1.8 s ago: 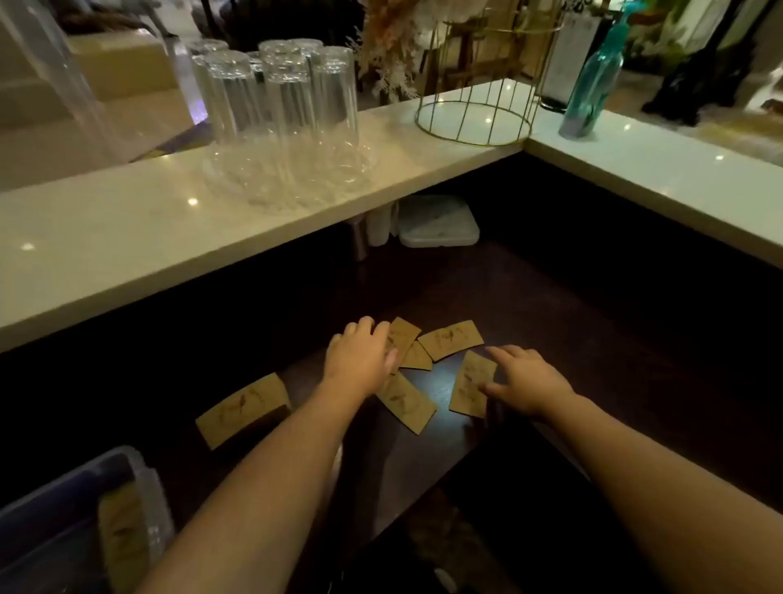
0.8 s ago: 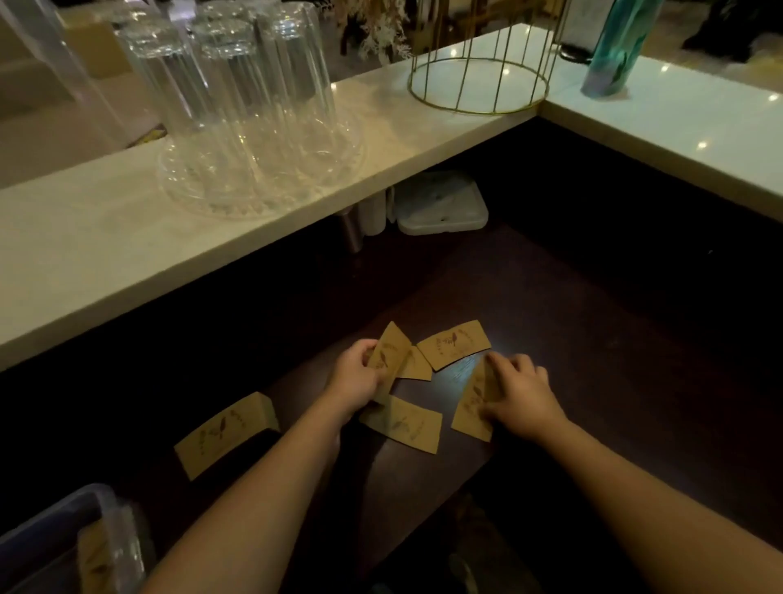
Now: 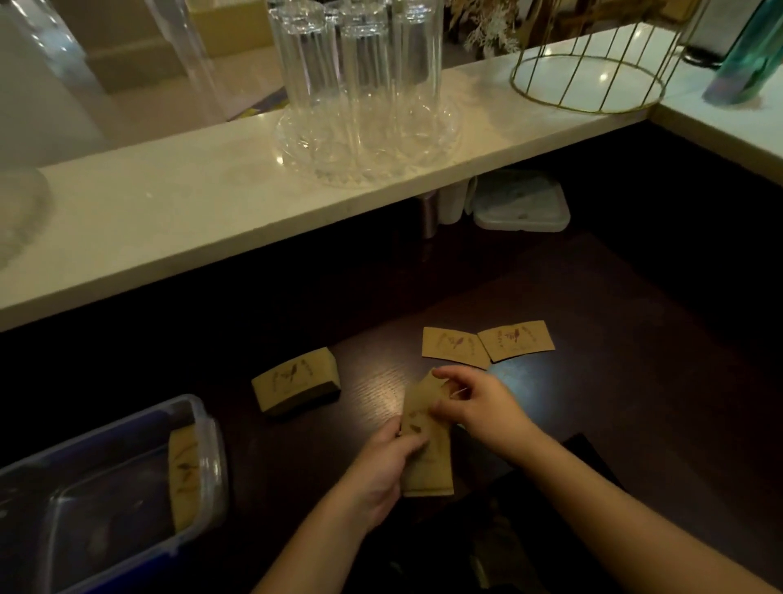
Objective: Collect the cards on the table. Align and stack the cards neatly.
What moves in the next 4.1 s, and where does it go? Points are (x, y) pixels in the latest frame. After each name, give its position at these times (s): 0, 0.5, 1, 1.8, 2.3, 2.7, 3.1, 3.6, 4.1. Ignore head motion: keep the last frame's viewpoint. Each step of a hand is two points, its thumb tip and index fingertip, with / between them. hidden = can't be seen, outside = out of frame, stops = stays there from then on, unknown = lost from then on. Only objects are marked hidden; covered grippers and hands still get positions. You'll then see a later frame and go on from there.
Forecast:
brown printed card: (426, 446) (369, 450) (405, 437) (377, 443) (388, 420) (419, 436) (382, 448) (411, 446) (429, 451)
brown printed card: (427, 429) (369, 447) hidden hidden hidden hidden hidden hidden hidden
brown printed card: (455, 402) (455, 404) (430, 399) (376, 442) (388, 419) hidden hidden hidden hidden
brown printed card: (516, 339) (516, 339) (516, 339) (511, 335) (499, 348) (417, 428) (382, 448) hidden hidden
brown printed card: (454, 345) (454, 345) (454, 345) (454, 345) (454, 345) (454, 345) (454, 346) (441, 403) (428, 446)
left hand: (428, 437)/(433, 421) (364, 444)/(373, 430) (384, 399)/(411, 401) (369, 430)/(375, 417) (370, 393)/(389, 395) (420, 420)/(419, 403) (373, 430)/(385, 423) (380, 391)/(423, 401) (432, 442)/(434, 413)
right hand: (429, 405)/(429, 371) (470, 433)/(487, 404) (463, 417)/(457, 413) (491, 344)/(548, 341) (518, 338)/(512, 331) (417, 384)/(418, 376) (467, 360)/(489, 337) (452, 361)/(441, 345) (420, 405)/(398, 377)

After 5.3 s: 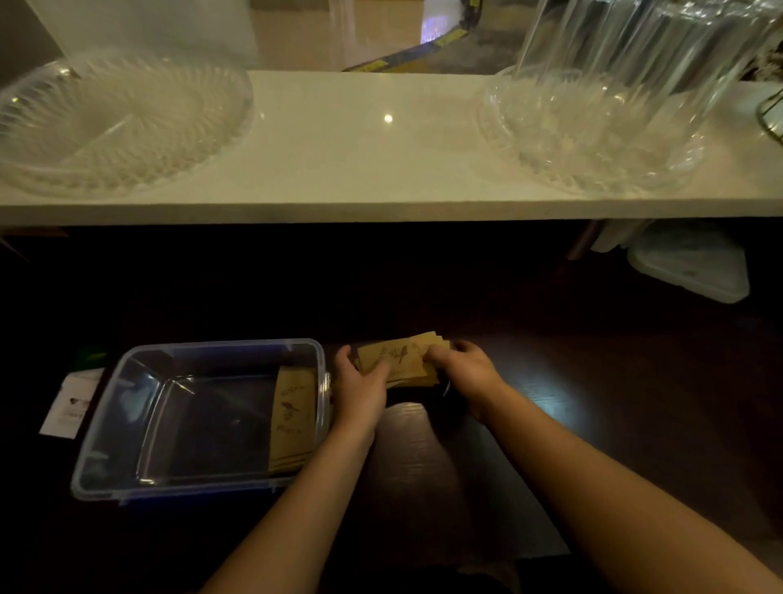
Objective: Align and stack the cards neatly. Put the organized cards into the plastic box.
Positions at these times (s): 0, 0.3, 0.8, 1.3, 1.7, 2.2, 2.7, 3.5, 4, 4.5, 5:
thick stack of brown cards: (401, 360) (410, 368) (433, 398) (438, 405) (439, 410) (453, 397) (403, 407) (187, 403) (216, 412) (238, 411) (238, 414)
left hand: (383, 360)/(347, 341) (398, 367)/(371, 347) (417, 427)/(403, 362) (422, 437)/(422, 384) (417, 439)/(399, 378) (438, 426)/(426, 392) (404, 457)/(393, 433) (193, 400)/(193, 390) (220, 411)/(223, 404) (237, 408)/(236, 399) (236, 395)/(234, 392)
right hand: (423, 355)/(438, 346) (423, 379)/(431, 344) (447, 429)/(453, 359) (454, 440)/(464, 371) (457, 445)/(464, 380) (486, 407)/(495, 336) (412, 421)/(403, 390) (312, 391)/(331, 369) (315, 402)/(315, 403) (311, 404)/(310, 406) (310, 395)/(317, 401)

